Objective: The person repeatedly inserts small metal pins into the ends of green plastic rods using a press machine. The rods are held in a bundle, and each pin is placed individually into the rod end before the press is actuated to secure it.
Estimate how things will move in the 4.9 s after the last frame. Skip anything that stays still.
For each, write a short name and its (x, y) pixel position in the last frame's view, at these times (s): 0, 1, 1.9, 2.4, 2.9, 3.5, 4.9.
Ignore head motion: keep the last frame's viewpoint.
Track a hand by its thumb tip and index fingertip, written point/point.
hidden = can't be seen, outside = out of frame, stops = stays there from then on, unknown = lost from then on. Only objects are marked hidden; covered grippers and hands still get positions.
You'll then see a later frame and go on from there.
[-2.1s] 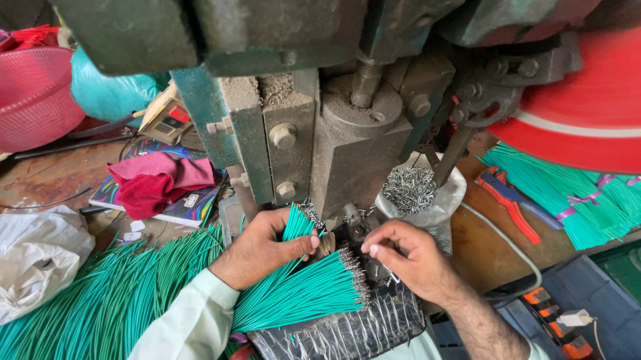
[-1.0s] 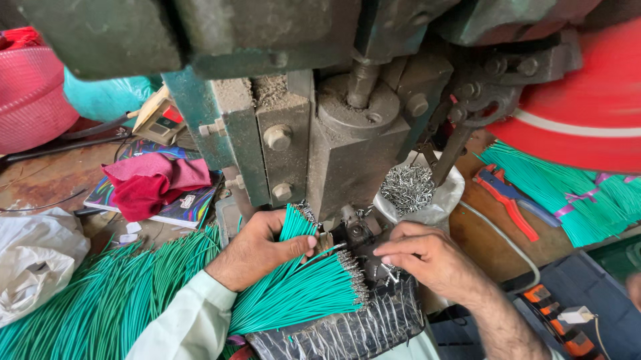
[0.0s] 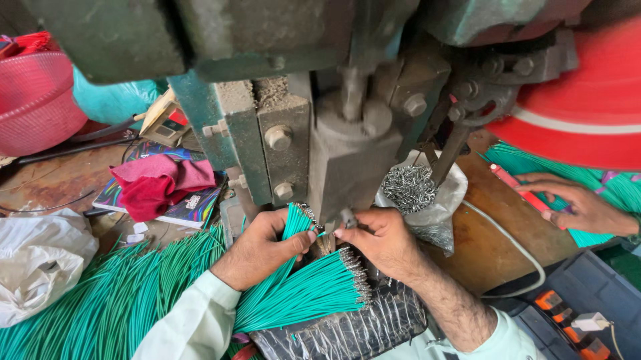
right hand: (339, 233)/(337, 230) (345, 231)/(339, 227) (379, 268)/(378, 261) (343, 233)/(338, 227) (359, 253)/(350, 249) (370, 239)/(365, 234) (366, 239)/(360, 237)

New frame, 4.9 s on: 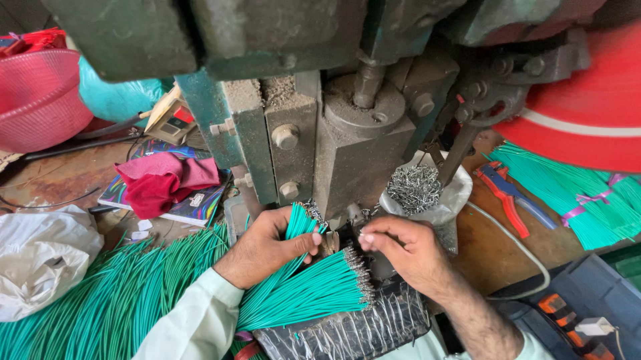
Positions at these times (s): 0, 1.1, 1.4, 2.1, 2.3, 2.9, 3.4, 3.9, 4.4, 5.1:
left hand: (318, 240)/(313, 242) (319, 240)/(320, 243) (318, 242)/(315, 245) (315, 236)/(311, 242) (323, 252)/(319, 243) (319, 238)/(321, 233) (321, 244)/(320, 244) (320, 241)/(318, 243) stops
right hand: (370, 239)/(363, 237) (398, 270)/(397, 263) (376, 233)/(369, 230) (344, 232)/(341, 229) (362, 242)/(354, 236) (437, 191)/(424, 184) (397, 267)/(390, 262) (386, 233)/(389, 232) (382, 230)/(380, 226) (344, 233)/(345, 234)

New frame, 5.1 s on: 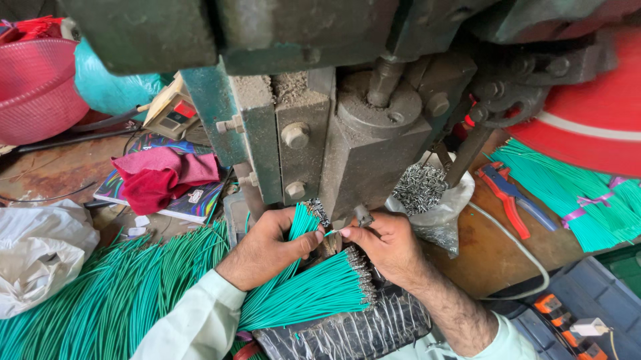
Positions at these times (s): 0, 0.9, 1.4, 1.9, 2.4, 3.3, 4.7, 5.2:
right hand: (346, 233)/(346, 233) (378, 236)/(371, 226) (347, 233)/(349, 234) (351, 240)/(347, 235) (383, 248)/(382, 242) (348, 235)/(346, 232) (349, 238)/(346, 234) (376, 246)/(374, 240)

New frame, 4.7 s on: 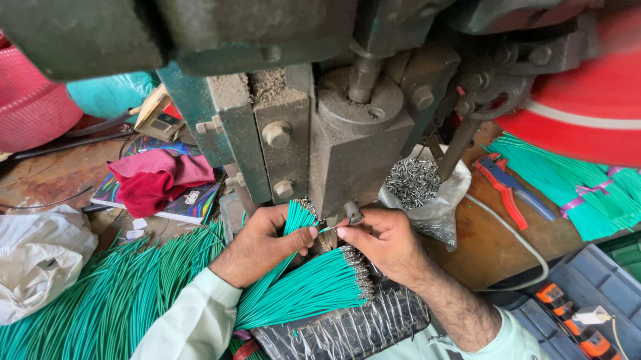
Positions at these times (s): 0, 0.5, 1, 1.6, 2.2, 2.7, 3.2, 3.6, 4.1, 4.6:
right hand: (345, 234)/(342, 230) (371, 242)/(370, 236) (344, 229)/(344, 230) (382, 261)/(382, 250) (350, 228)/(345, 226) (349, 239)/(344, 232) (391, 237)/(389, 235) (351, 226)/(343, 220) (347, 235)/(342, 229) (386, 251)/(385, 246)

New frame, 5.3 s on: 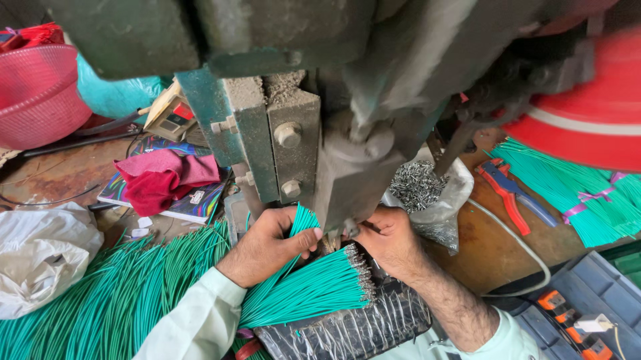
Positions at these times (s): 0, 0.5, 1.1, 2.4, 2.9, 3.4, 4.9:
right hand: (346, 226)/(343, 225) (387, 270)/(388, 260) (348, 229)/(346, 229) (349, 229)/(349, 228) (347, 234)/(341, 229) (393, 260)/(393, 255) (394, 261)/(397, 257)

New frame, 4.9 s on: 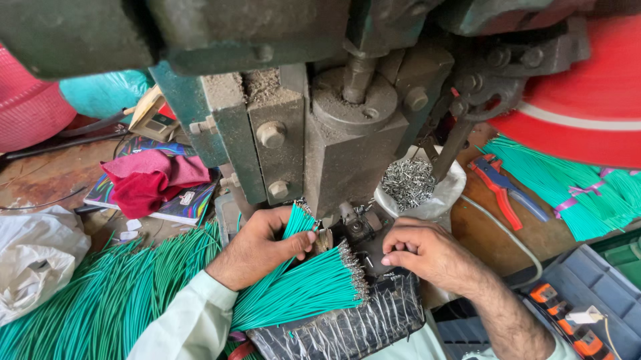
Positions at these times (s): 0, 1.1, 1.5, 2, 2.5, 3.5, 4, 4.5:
right hand: (387, 259)/(390, 255) (344, 240)/(337, 235) (373, 256)/(370, 247) (343, 227)/(336, 224) (338, 234)/(333, 230) (364, 226)/(357, 223) (338, 226)/(331, 219) (386, 263)/(384, 256)

